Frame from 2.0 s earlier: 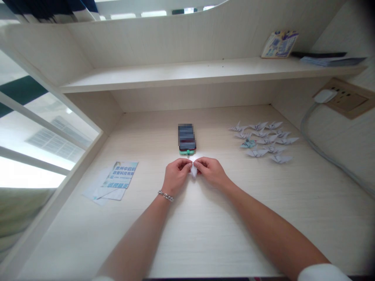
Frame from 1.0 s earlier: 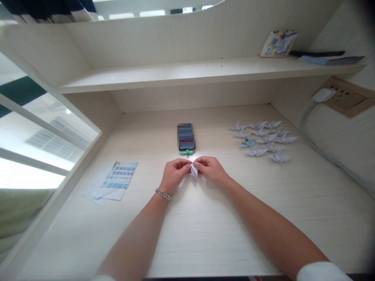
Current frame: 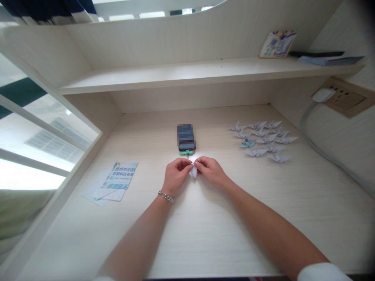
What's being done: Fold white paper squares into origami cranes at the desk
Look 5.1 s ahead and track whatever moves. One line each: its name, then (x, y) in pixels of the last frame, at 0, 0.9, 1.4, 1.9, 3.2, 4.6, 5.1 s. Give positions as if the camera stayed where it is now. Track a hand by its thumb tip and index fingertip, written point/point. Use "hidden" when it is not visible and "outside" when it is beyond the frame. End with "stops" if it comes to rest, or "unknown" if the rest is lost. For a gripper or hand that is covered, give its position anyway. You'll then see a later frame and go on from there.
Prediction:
white paper origami crane: (194, 168) (194, 164) (193, 160) (194, 160) (192, 159) stops
right hand: (195, 164)/(194, 168) (195, 165)/(193, 166) (196, 163)/(196, 157) (196, 162)/(198, 156) (194, 165)/(192, 162) stops

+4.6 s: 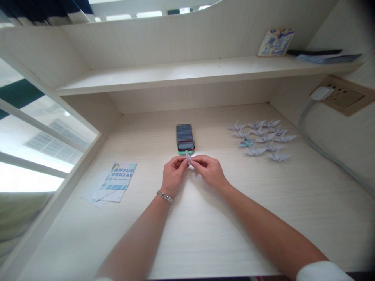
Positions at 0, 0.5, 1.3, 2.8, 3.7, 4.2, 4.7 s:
white paper origami crane: (189, 159) (189, 158) (190, 159) (191, 161) (192, 161) (192, 161) (195, 164)
left hand: (189, 162)/(189, 158) (189, 162)/(188, 158) (189, 163)/(188, 158) (191, 164)/(192, 160) (193, 164)/(191, 158) (194, 166)/(191, 160) (197, 169)/(194, 162)
right hand: (193, 163)/(190, 161) (193, 163)/(191, 161) (194, 163)/(189, 158) (194, 162)/(193, 159) (194, 162)/(196, 157) stops

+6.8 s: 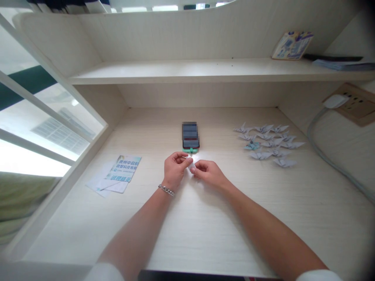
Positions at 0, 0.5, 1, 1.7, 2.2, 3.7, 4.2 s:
left hand: (193, 160)/(188, 156) (194, 160)/(188, 154) (194, 161)/(195, 160) (194, 160)/(197, 162) (196, 161)/(198, 163) (198, 166)/(197, 171) (197, 165)/(196, 170)
right hand: (192, 169)/(194, 174) (193, 168)/(193, 172) (196, 163)/(195, 166) (197, 163)/(195, 165) (200, 161)/(198, 159) (200, 167)/(198, 168) (200, 167)/(197, 168)

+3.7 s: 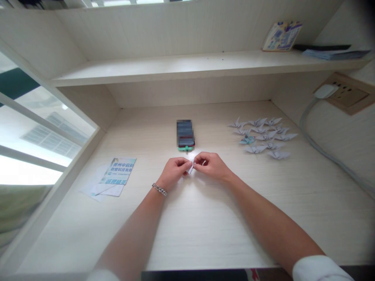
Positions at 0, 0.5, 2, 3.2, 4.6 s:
left hand: (193, 164)/(193, 169) (192, 164)/(192, 169) (191, 162)/(192, 162) (187, 158)/(188, 156) (190, 159)/(192, 161)

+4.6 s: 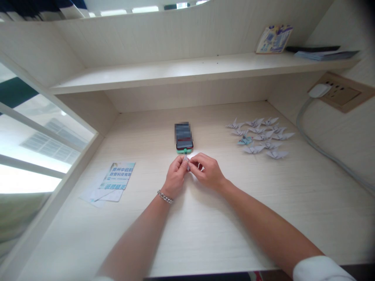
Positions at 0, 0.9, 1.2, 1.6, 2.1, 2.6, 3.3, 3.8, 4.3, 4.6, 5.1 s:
left hand: (189, 161)/(191, 163) (189, 161)/(190, 163) (189, 160)/(190, 164) (192, 163)/(191, 157) (191, 163)/(187, 158) (192, 163)/(191, 164) (190, 162)/(190, 165) (187, 161)/(185, 155) (190, 164)/(188, 162) (189, 164)/(188, 166) (190, 162)/(191, 169)
right hand: (192, 165)/(190, 166) (192, 164)/(191, 168) (194, 162)/(191, 164) (192, 160)/(192, 162) (195, 157)/(193, 155) (195, 159)/(194, 157) (193, 158)/(193, 161) (198, 152)/(199, 155) (192, 164)/(194, 167) (192, 166)/(195, 172) (193, 160)/(196, 166)

